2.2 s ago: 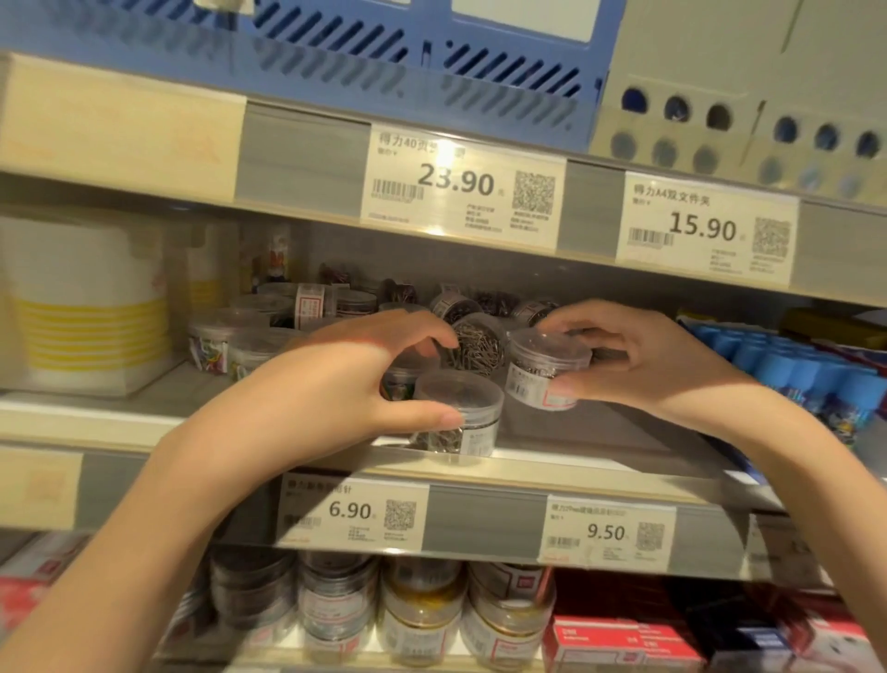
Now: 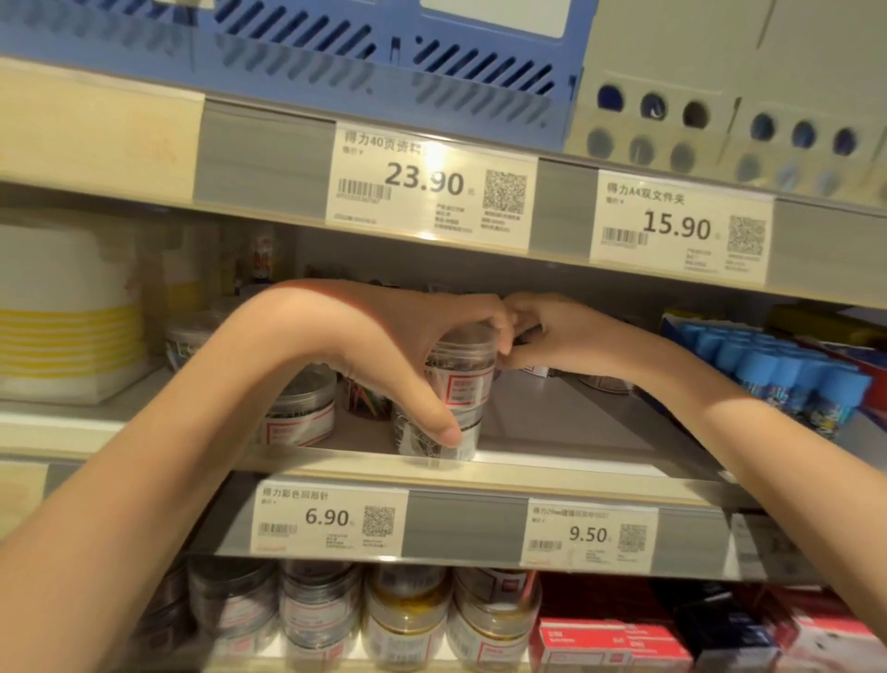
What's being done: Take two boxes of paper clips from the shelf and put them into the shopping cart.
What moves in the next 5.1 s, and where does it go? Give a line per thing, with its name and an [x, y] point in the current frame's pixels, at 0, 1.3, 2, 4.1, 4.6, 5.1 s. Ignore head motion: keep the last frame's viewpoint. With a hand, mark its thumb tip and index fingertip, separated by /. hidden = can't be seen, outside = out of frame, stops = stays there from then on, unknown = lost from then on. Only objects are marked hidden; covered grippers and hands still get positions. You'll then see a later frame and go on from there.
left hand: [461, 455]/[526, 340] [488, 426]/[506, 334] [483, 427]/[503, 353] unknown
right hand: [488, 365]/[481, 335] [571, 454]/[534, 396] [555, 387]/[526, 333] [527, 426]/[505, 350] [516, 453]/[501, 398] [544, 445]/[547, 426]

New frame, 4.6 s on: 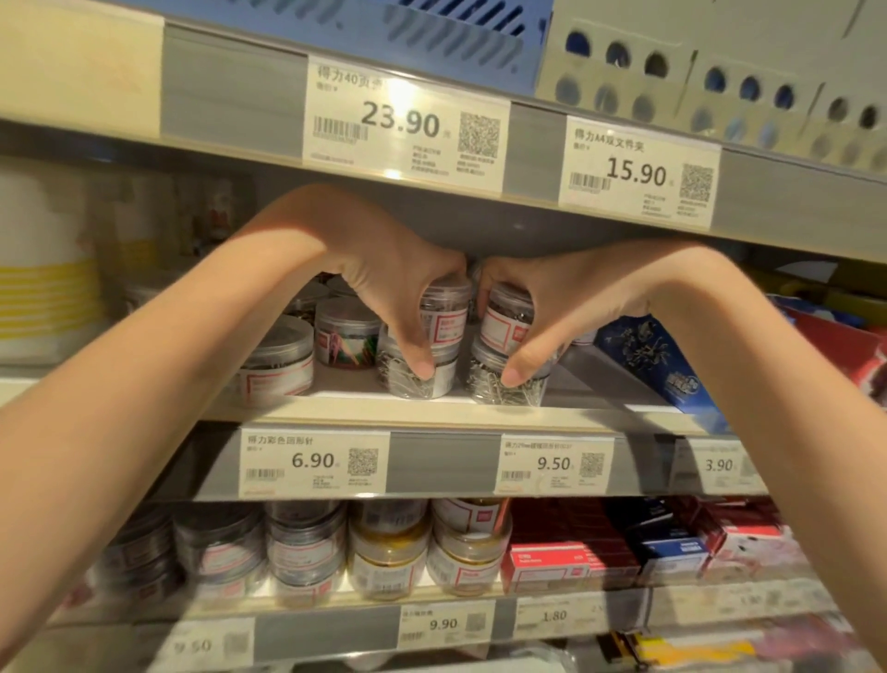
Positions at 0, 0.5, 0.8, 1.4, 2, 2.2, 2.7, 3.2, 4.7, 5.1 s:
clear tub of silver paper clips: hidden [441, 313] [439, 314] [480, 331] [659, 670] outside outside outside outside outside
clear tub of silver paper clips: hidden [417, 368] [419, 368] hidden hidden hidden hidden hidden outside outside
clear tub of silver paper clips: [507, 375] [508, 375] [498, 373] [550, 340] [714, 636] outside outside outside outside outside
clear tub of silver paper clips: [510, 319] [517, 320] [519, 324] [591, 337] [781, 630] outside outside outside outside outside
right hand: [489, 394]/[473, 349] [515, 387]/[517, 372] [490, 385]/[503, 323] [550, 384]/[560, 289] [726, 668]/[741, 553] outside outside outside outside outside

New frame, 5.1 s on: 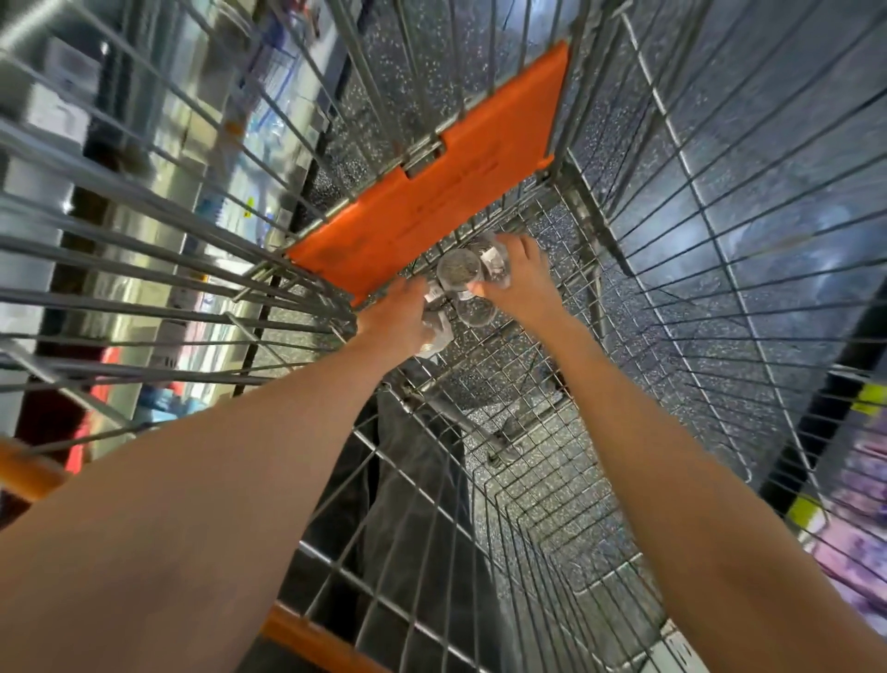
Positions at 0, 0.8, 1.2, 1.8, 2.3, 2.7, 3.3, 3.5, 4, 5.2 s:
clear tub of silver paper clips: [434, 334] [422, 350] [422, 350] [422, 350] hidden hidden hidden hidden hidden hidden
left hand: [436, 331]/[425, 286] [430, 295]/[420, 260] [343, 261]/[326, 191] unknown
right hand: [478, 288]/[494, 232] [480, 236]/[505, 185] [363, 195]/[388, 62] unknown

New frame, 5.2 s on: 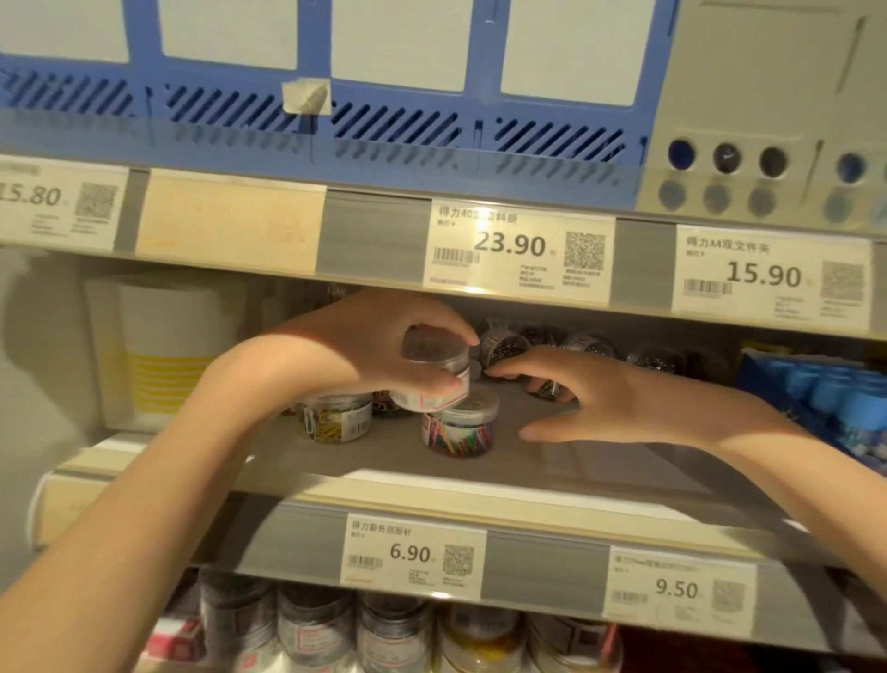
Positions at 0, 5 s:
right hand: [513, 431]/[477, 369] [592, 413]/[547, 372]

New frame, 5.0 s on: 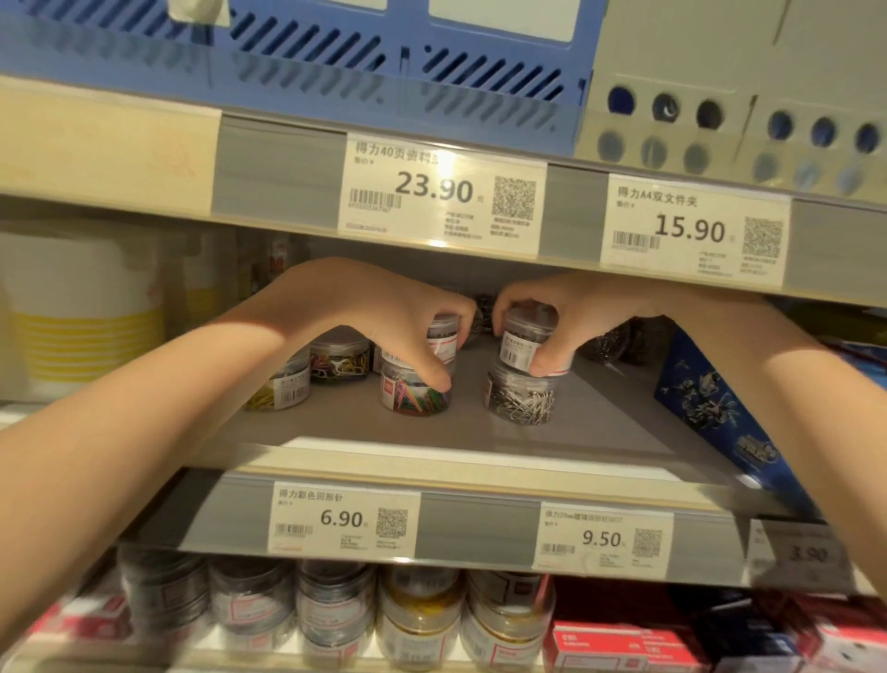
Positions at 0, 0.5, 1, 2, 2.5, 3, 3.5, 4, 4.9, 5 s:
clear paper clip tub with red and white label: hidden hidden [431, 342] [425, 366] [422, 506] outside outside outside outside outside
clear tub of silver paper clips: [529, 340] [527, 347] [526, 348] [602, 417] outside outside outside outside hidden hidden
clear tub of silver paper clips: [521, 394] [520, 396] [523, 397] [532, 393] [541, 610] outside outside outside hidden hidden
right hand: [533, 376]/[493, 336] [507, 388]/[486, 341] [511, 403]/[493, 350] [543, 456]/[537, 351] outside/[576, 552] outside outside outside unknown

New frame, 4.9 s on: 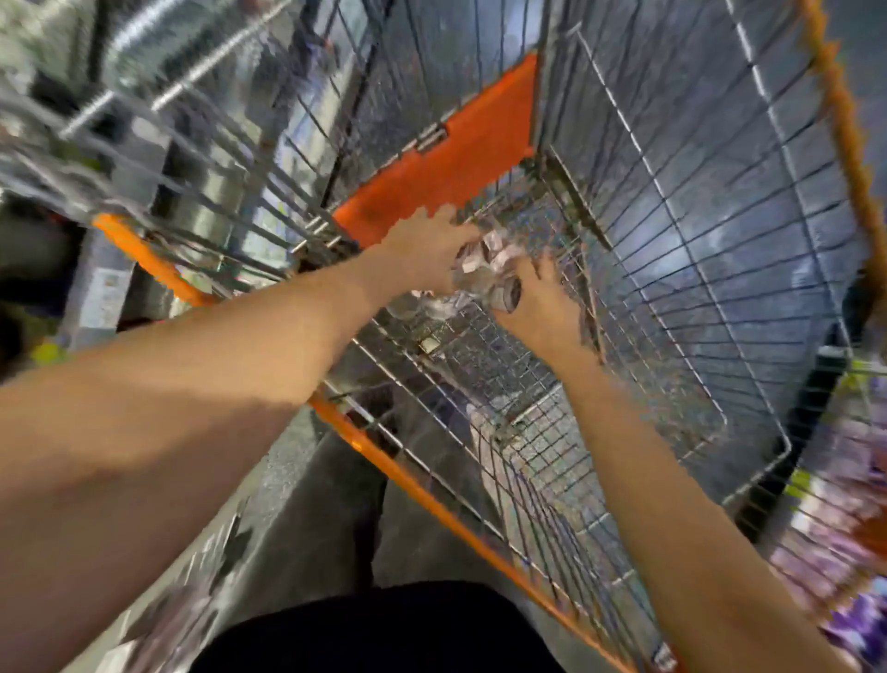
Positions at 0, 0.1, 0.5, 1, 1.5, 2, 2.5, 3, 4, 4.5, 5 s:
clear paper clip tub with red and white label: [467, 257] [457, 261] [446, 269] [445, 260] [451, 255] [451, 255] [451, 255] hidden hidden hidden hidden
clear tub of silver paper clips: [506, 293] [505, 296] [501, 296] [512, 295] [540, 279] [540, 279] [540, 279] [540, 279] hidden hidden hidden
left hand: [459, 283]/[474, 235] [451, 290]/[459, 250] [457, 293]/[446, 264] [460, 287]/[446, 251] [436, 307]/[444, 259] [436, 278]/[444, 231] [376, 253]/[390, 187] outside unknown
right hand: [490, 308]/[510, 266] [490, 314]/[509, 273] [485, 315]/[509, 276] [493, 314]/[514, 274] [496, 289]/[515, 251] [486, 256]/[506, 207] [400, 241]/[406, 136] outside unknown

